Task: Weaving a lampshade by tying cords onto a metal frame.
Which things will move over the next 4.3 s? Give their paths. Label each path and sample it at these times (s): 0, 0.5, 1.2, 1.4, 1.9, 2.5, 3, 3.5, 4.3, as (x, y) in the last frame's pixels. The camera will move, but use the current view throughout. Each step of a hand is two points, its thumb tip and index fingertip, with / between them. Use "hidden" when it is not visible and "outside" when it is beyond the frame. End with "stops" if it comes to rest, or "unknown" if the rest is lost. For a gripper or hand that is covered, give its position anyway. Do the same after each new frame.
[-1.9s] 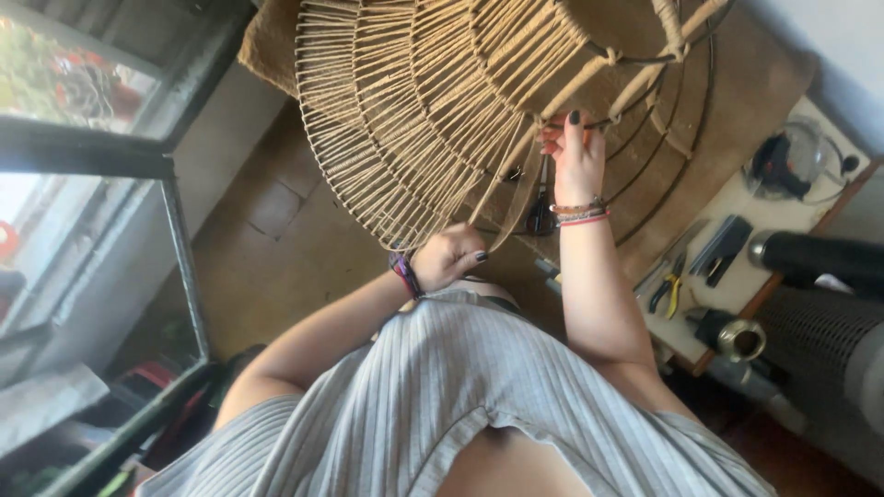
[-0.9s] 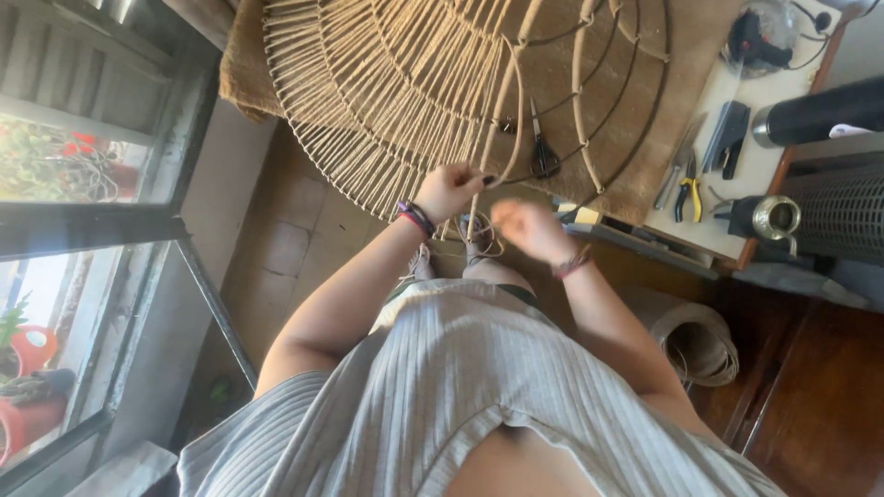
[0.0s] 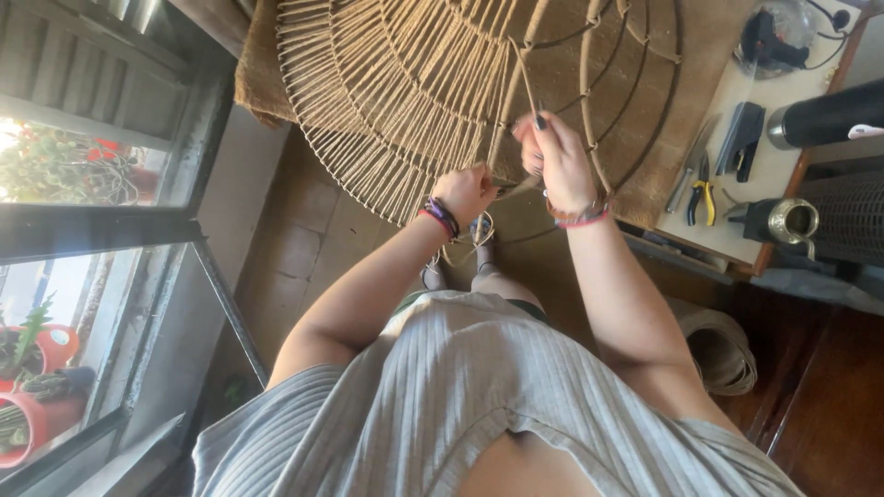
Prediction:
long tan weaving cord: (525, 173) (501, 206) (546, 132) (485, 219) (506, 184) (494, 215) (486, 200) (495, 233) (528, 204)
left hand: (495, 194)/(482, 188) (497, 182)/(494, 193) (475, 172)/(490, 178) (481, 175)/(490, 187) (480, 198)/(469, 182) (480, 173)/(483, 189) (476, 165)/(489, 183) (481, 182)/(495, 196) (495, 210)/(481, 196)
right hand: (532, 133)/(517, 137) (532, 157)/(511, 149) unknown

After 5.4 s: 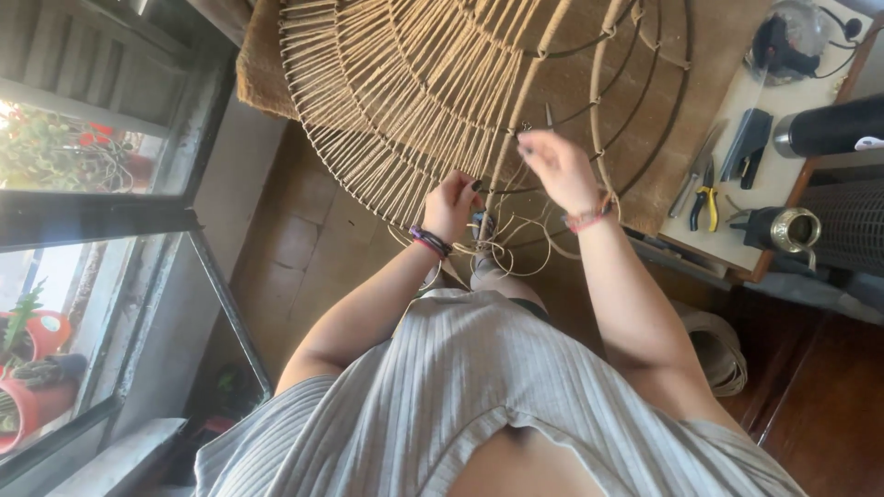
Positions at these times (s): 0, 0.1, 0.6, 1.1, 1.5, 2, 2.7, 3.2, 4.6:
long tan weaving cord: (504, 228) (496, 247) (505, 229) (549, 203) (550, 186) (541, 170) (559, 113) (557, 118) (536, 165)
left hand: (475, 186)/(477, 189) (480, 188)/(487, 195) (518, 107)/(526, 100) (506, 138)/(512, 97) (525, 127)/(536, 88) (540, 100)/(539, 82) outside outside (537, 104)/(555, 137)
right hand: (528, 155)/(517, 140) (517, 126)/(501, 119) (503, 137)/(507, 140) (593, 63)/(589, 54) (579, 60)/(552, 41) (564, 52)/(559, 16) outside (571, 57)/(591, 2) (548, 224)/(549, 233)

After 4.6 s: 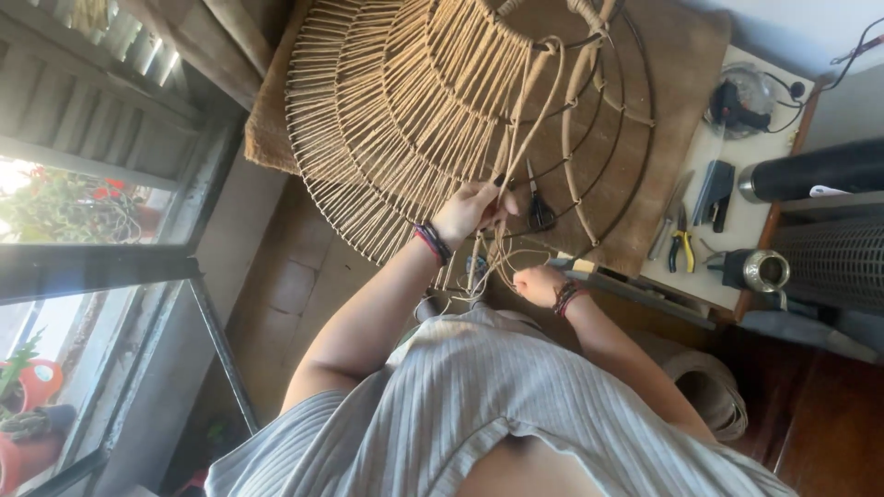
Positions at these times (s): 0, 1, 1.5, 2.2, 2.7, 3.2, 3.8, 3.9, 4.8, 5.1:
long tan weaving cord: (503, 228) (496, 230) (503, 199) (479, 222) (482, 222) (478, 241) (498, 229) (518, 236) (513, 278) (502, 259)
left hand: (497, 179)/(515, 207) (499, 185)/(503, 187) (485, 195)/(476, 190) (491, 186)/(493, 186) (489, 196)/(491, 197) (487, 200)/(489, 206) (483, 199)/(492, 193) (490, 204)/(488, 198) (464, 202)/(482, 154) (476, 167)/(498, 114)
right hand: (519, 279)/(521, 287) (510, 221)/(511, 227) (572, 123)/(544, 117) (503, 237)/(501, 249) (512, 250)/(507, 255) (512, 252)/(507, 259) (512, 261)/(509, 266) (522, 221)/(502, 209) (527, 264)/(511, 255) (607, 109)/(576, 100)

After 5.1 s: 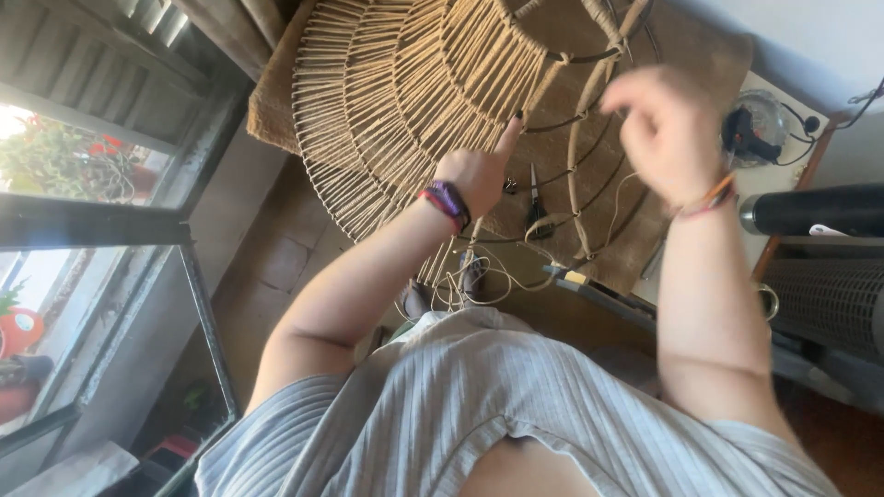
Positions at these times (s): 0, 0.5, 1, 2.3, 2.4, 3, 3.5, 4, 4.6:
long tan weaving cord: (504, 262) (510, 251) (516, 259) (562, 229) (524, 240) (536, 207) (563, 196) (526, 206) (538, 236)
left hand: (489, 167)/(518, 117) (518, 125)/(526, 79) (509, 155)/(527, 106) (504, 146)/(501, 151) (503, 153)/(503, 155) (494, 171)/(501, 157) (492, 154)/(499, 154) (520, 157)/(522, 195) (500, 158)/(505, 173)
right hand: (629, 124)/(599, 112) (579, 17)/(557, 44) (579, 38)/(595, 45) (621, 155)/(619, 160) (602, 121)/(618, 102) (537, 66)/(530, 107) (748, 87)/(706, 58) (489, 253)/(499, 258) (542, 151)/(541, 167)

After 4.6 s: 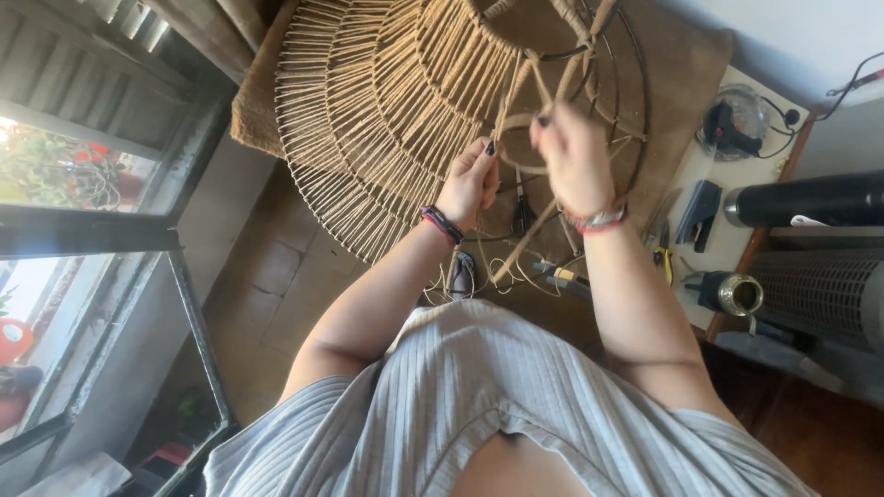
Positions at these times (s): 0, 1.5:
long tan weaving cord: (532, 221) (496, 200)
left hand: (491, 145)/(496, 159) (493, 170)/(482, 204)
right hand: (532, 135)/(532, 151) (519, 106)/(532, 97)

